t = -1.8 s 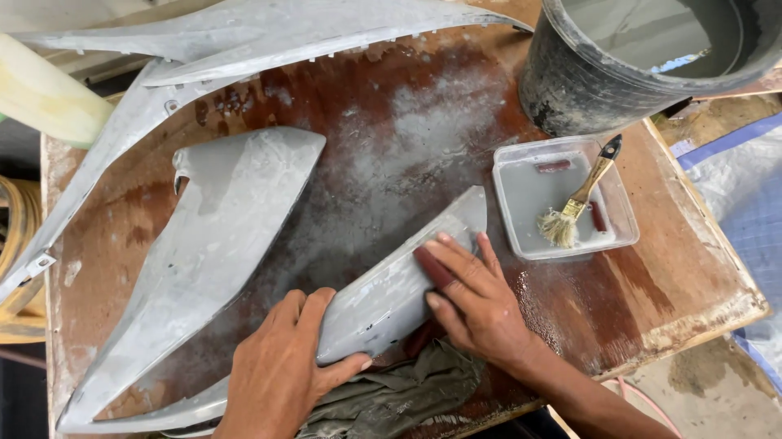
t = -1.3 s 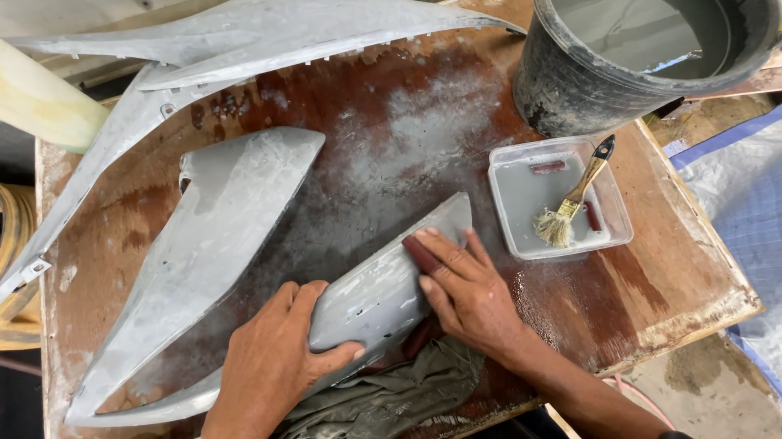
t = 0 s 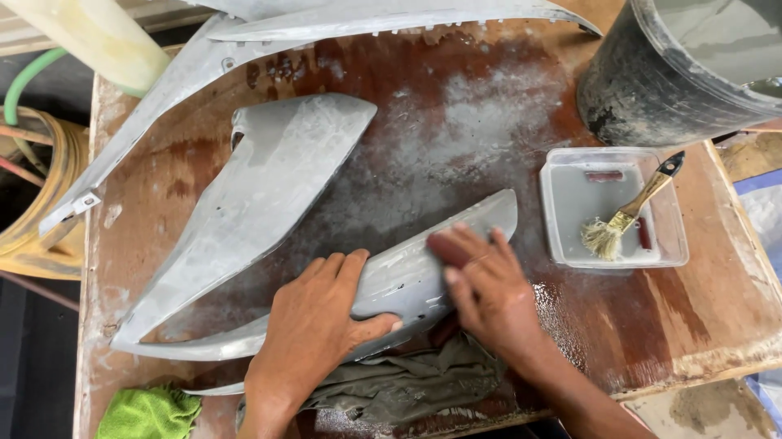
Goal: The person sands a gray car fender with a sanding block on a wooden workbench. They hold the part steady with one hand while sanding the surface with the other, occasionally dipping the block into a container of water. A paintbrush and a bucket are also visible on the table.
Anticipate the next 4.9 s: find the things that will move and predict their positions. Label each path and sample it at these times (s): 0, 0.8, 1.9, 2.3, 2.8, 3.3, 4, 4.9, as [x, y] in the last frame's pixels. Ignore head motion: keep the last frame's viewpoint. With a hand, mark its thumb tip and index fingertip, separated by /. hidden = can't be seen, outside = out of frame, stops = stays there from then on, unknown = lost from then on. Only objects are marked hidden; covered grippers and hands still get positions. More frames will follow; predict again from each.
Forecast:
maroon sandpaper roll: [447, 249] [425, 222] [478, 193] [501, 182] [521, 216] [502, 237] [467, 244] [407, 278]
left hand: [397, 326]/[359, 258] [397, 328]/[354, 287] [397, 329]/[368, 257] [399, 326]/[366, 268] [398, 323]/[367, 264] [399, 321]/[370, 260] [401, 322]/[370, 258] [398, 324]/[365, 268]
right hand: [452, 271]/[454, 285] [434, 241]/[432, 246] [485, 207]/[507, 226] [508, 193]/[521, 196] [523, 238]/[523, 247] [502, 259]/[497, 239] [467, 272]/[460, 241] [414, 298]/[402, 268]

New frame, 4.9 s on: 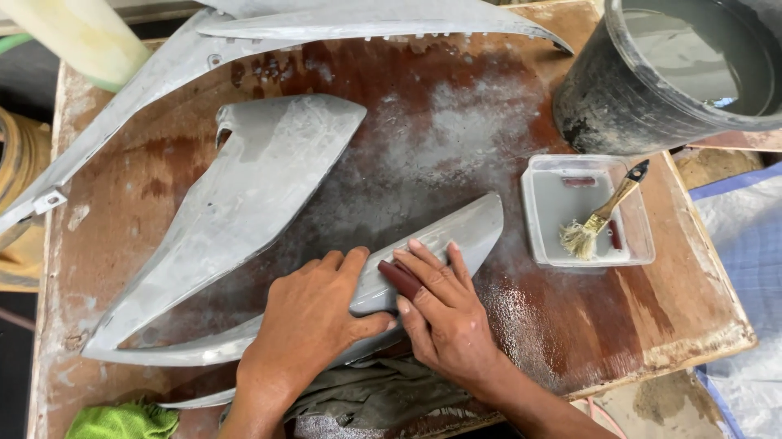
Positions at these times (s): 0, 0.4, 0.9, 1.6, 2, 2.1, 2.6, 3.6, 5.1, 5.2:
maroon sandpaper roll: [400, 278] [469, 228] [486, 225] [481, 236] [451, 253] [474, 237] [483, 231] [491, 222] [480, 221] [466, 234]
gray V-shaped fender panel: [373, 282] [387, 277] [387, 277] [389, 278] [387, 277] [387, 277] [388, 277] [407, 271] stops
left hand: [390, 324]/[356, 269] [393, 322]/[357, 264] [393, 325]/[359, 260] [396, 325]/[360, 261] [394, 325]/[358, 263] [395, 324]/[357, 258] [395, 319]/[358, 256] [407, 319]/[401, 244] stops
right hand: [406, 297]/[395, 268] [468, 248]/[458, 227] [484, 245]/[478, 227] [481, 256]/[473, 234] [454, 272]/[445, 251] [477, 255]/[467, 237] [484, 247]/[474, 227] [488, 241]/[483, 218] [478, 240]/[472, 224] [466, 256]/[455, 229]

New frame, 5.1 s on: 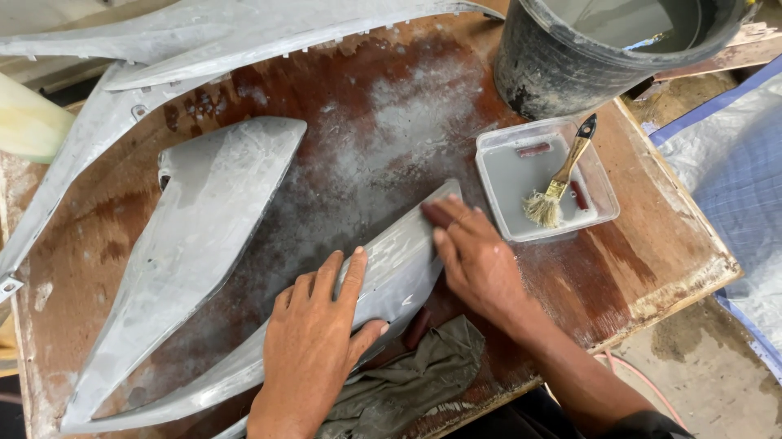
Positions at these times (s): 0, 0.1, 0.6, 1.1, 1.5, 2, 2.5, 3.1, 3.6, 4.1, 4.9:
maroon sandpaper roll: [437, 215] [425, 232] [433, 239] [425, 258] [466, 227] [473, 226] [449, 263] [448, 255] [443, 264] [447, 254] [454, 236]
gray V-shaped fender panel: [371, 280] [373, 279] [372, 278] [374, 276] [375, 276] [375, 274] [374, 267] stops
left hand: [384, 328]/[358, 255] [382, 329]/[358, 255] [383, 327]/[358, 254] [386, 326]/[359, 254] [387, 326]/[360, 253] [386, 321]/[358, 251] [384, 314]/[354, 245] stops
right hand: [438, 235]/[432, 219] [429, 254]/[413, 229] [439, 258]/[429, 240] [427, 283]/[413, 252] [449, 262]/[465, 216] [457, 256]/[471, 213] [422, 308]/[447, 260] [417, 296]/[452, 244] [409, 310]/[441, 259] [414, 297]/[435, 284] [424, 274]/[443, 272]

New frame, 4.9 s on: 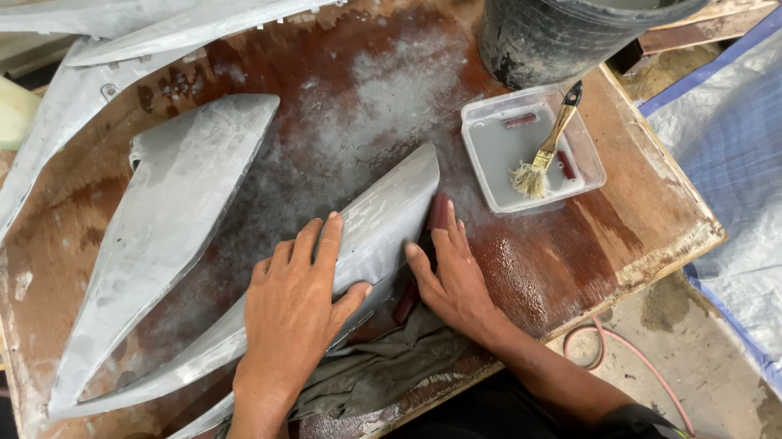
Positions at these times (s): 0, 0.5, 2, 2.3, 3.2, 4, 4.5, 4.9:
maroon sandpaper roll: [439, 212] [433, 223] [424, 255] [424, 237] [421, 238] [426, 222] [424, 218] [426, 215]
right hand: [409, 251]/[428, 249] [412, 259]/[423, 266] [398, 299]/[419, 245] [399, 281]/[424, 226] [402, 279]/[416, 239] [406, 261]/[425, 212] [401, 260]/[422, 213] [404, 256]/[419, 228]

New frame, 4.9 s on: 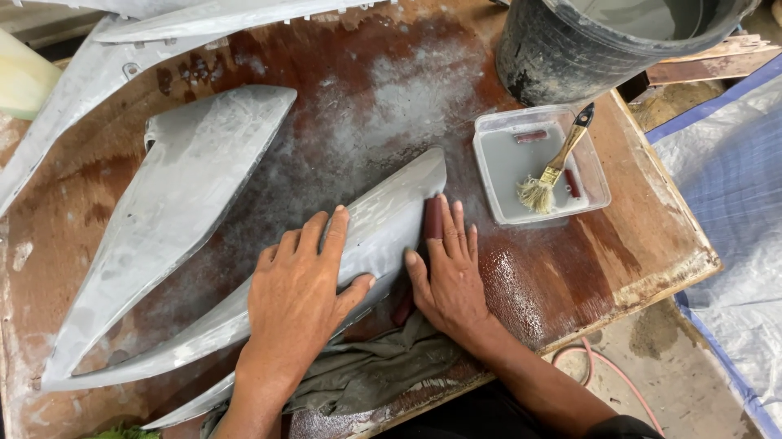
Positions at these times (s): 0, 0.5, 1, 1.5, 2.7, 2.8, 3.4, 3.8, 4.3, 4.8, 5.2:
maroon sandpaper roll: [433, 217] [434, 214] [431, 213] [438, 207] [391, 267] [385, 272] [417, 240] [423, 232] [433, 221] [436, 220] [427, 231]
left hand: [369, 277]/[336, 212] [368, 276]/[337, 214] [367, 276]/[335, 214] [368, 278]/[336, 214] [358, 261]/[332, 216] stops
right hand: [408, 255]/[425, 230] [412, 251]/[422, 233] [410, 250]/[427, 210] [418, 241]/[427, 232] [373, 312]/[392, 248] [370, 314]/[381, 257] [397, 276]/[414, 231] [402, 268]/[421, 222] [413, 257]/[428, 215] [410, 258]/[425, 247] [405, 268]/[427, 219]

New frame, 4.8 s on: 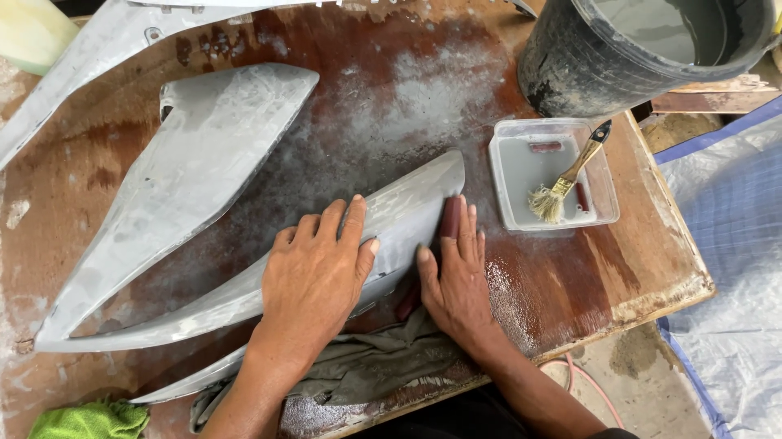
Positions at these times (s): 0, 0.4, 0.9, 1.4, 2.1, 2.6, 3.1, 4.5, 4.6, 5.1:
maroon sandpaper roll: [450, 217] [441, 227] [449, 217] [448, 216] [422, 231] [450, 206] [452, 215] [454, 206] [436, 230] [416, 250]
right hand: [421, 253]/[434, 243] [416, 261]/[442, 215] [423, 250]/[448, 207] [423, 251]/[434, 237] [405, 268]/[416, 225] [428, 237]/[451, 193] [426, 250]/[454, 204] [428, 240]/[446, 209] [411, 270]/[424, 239] [391, 292]/[414, 235]

